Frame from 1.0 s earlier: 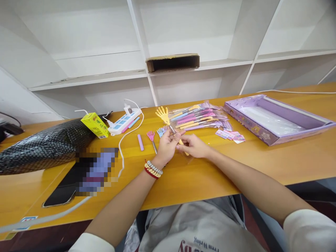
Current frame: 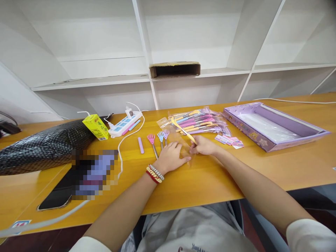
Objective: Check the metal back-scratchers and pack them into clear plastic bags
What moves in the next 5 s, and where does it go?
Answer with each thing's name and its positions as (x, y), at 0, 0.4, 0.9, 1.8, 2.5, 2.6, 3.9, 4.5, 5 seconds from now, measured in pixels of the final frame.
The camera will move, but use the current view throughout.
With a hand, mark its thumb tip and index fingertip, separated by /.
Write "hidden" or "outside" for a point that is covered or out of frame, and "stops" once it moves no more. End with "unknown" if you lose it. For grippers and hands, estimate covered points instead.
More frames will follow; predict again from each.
yellow back-scratcher: (184, 131) (200, 116) (183, 132) (186, 136) (179, 136) (176, 135) (163, 137) (165, 131) (164, 130)
clear plastic bag: (182, 147) (181, 135) (163, 132) (155, 129) (164, 129) (162, 128) (145, 128) (163, 131) (162, 129)
left hand: (190, 158)/(184, 148) (178, 136)/(175, 140) (171, 131)/(169, 130) (158, 127)/(155, 127) (178, 137)/(179, 136) (180, 139)/(180, 137) (157, 125)/(159, 128) (177, 135)/(179, 135) (179, 140)/(178, 134)
right hand: (192, 153)/(194, 145) (189, 137)/(197, 132) (185, 144)/(195, 146) (193, 137)/(197, 143) (186, 138)/(184, 137) (184, 140)/(183, 138) (185, 153)/(184, 148) (186, 151)/(181, 139) (184, 149)/(181, 140)

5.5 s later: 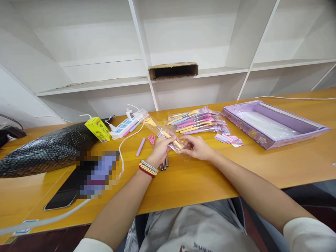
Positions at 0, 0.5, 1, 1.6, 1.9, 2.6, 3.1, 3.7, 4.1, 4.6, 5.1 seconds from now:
yellow back-scratcher: (163, 132) (161, 129) (157, 129) (165, 127) (167, 127) (172, 124) (175, 121) (177, 125) (179, 123) (182, 124) (182, 124)
clear plastic bag: (161, 130) (158, 126) (156, 128) (161, 120) (163, 121) (168, 115) (173, 112) (175, 115) (178, 115) (183, 115) (183, 116)
left hand: (176, 137)/(175, 136) (177, 137)/(176, 134) (170, 132)/(167, 132) (177, 138)/(173, 132) (178, 139)/(175, 132) (181, 140)/(178, 133) (185, 145)/(182, 136) (185, 148)/(184, 137) (185, 145)/(184, 140) stops
right hand: (182, 152)/(179, 142) (183, 148)/(180, 138) (187, 157)/(178, 146) (181, 148)/(182, 147) (182, 143)/(184, 145) (183, 141)/(185, 133) (184, 141)/(188, 144) (183, 145)/(188, 152) (184, 142)/(188, 150) (183, 145)/(186, 152) (183, 145)/(189, 152)

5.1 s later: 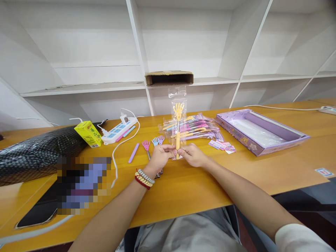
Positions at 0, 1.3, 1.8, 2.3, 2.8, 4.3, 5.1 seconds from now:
yellow back-scratcher: (178, 131) (175, 134) (179, 133) (183, 142) (174, 135) (178, 140) (178, 140)
clear plastic bag: (178, 122) (174, 129) (178, 127) (187, 137) (177, 129) (182, 138) (182, 138)
pink and purple label card: hidden hidden hidden hidden (212, 126) (206, 129) (207, 126)
left hand: (181, 154)/(178, 148) (179, 150)/(174, 149) (177, 149)/(174, 150) (173, 152)/(172, 152) (165, 143)/(166, 141) (164, 140)/(160, 137) (163, 139)/(160, 137)
right hand: (179, 152)/(184, 159) (178, 151)/(183, 160) (178, 151)/(184, 157) (192, 131)/(191, 137) (209, 130)/(209, 130) (203, 130)/(205, 133) (203, 127)/(208, 130)

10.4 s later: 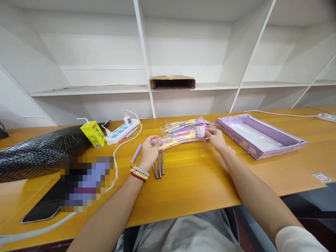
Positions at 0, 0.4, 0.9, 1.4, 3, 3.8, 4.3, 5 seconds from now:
yellow back-scratcher: (178, 141) (178, 141) (179, 140) (178, 141) (182, 124) stops
clear plastic bag: (183, 139) (183, 139) (183, 138) (182, 140) (186, 123) (183, 124) stops
pink and purple label card: (201, 131) (201, 131) (202, 130) (203, 131) (205, 119) (198, 120) stops
left hand: (162, 140)/(159, 138) (163, 140)/(159, 138) (162, 140)/(159, 138) (163, 140)/(160, 138) (167, 126)/(162, 124) (174, 129)/(173, 128) (149, 140)/(149, 141) (156, 150)/(152, 155)
right hand: (204, 131)/(202, 132) (204, 132)/(203, 131) (204, 131)/(203, 129) (202, 132)/(203, 133) (204, 121)/(208, 115) (213, 127)/(215, 123) (235, 125)/(235, 125) (250, 140)/(252, 140)

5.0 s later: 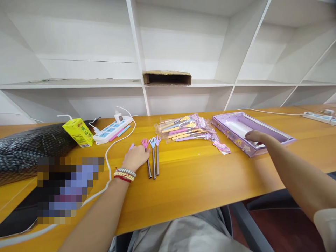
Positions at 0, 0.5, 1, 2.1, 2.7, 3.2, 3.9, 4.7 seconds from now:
purple handle sleeve: (131, 147) (131, 147) (131, 147) (131, 147) (146, 146) (158, 146) (159, 149) (160, 152)
purple-headed metal back-scratcher: (158, 155) (158, 155) (158, 155) (165, 153) (186, 148) (185, 143) stops
left hand: (150, 149)/(146, 154) (132, 145)/(130, 145) (154, 151)/(149, 155) (166, 153)/(162, 156) (142, 145)/(134, 143) (158, 147)/(159, 144) (160, 150)/(164, 148) (167, 150)/(164, 154)
right hand: (244, 137)/(246, 138) (232, 125)/(234, 126) (180, 153)/(180, 153) (180, 153)/(181, 155) (184, 143)/(182, 147) (197, 131)/(189, 141) (194, 139)/(188, 142) (197, 134)/(189, 138)

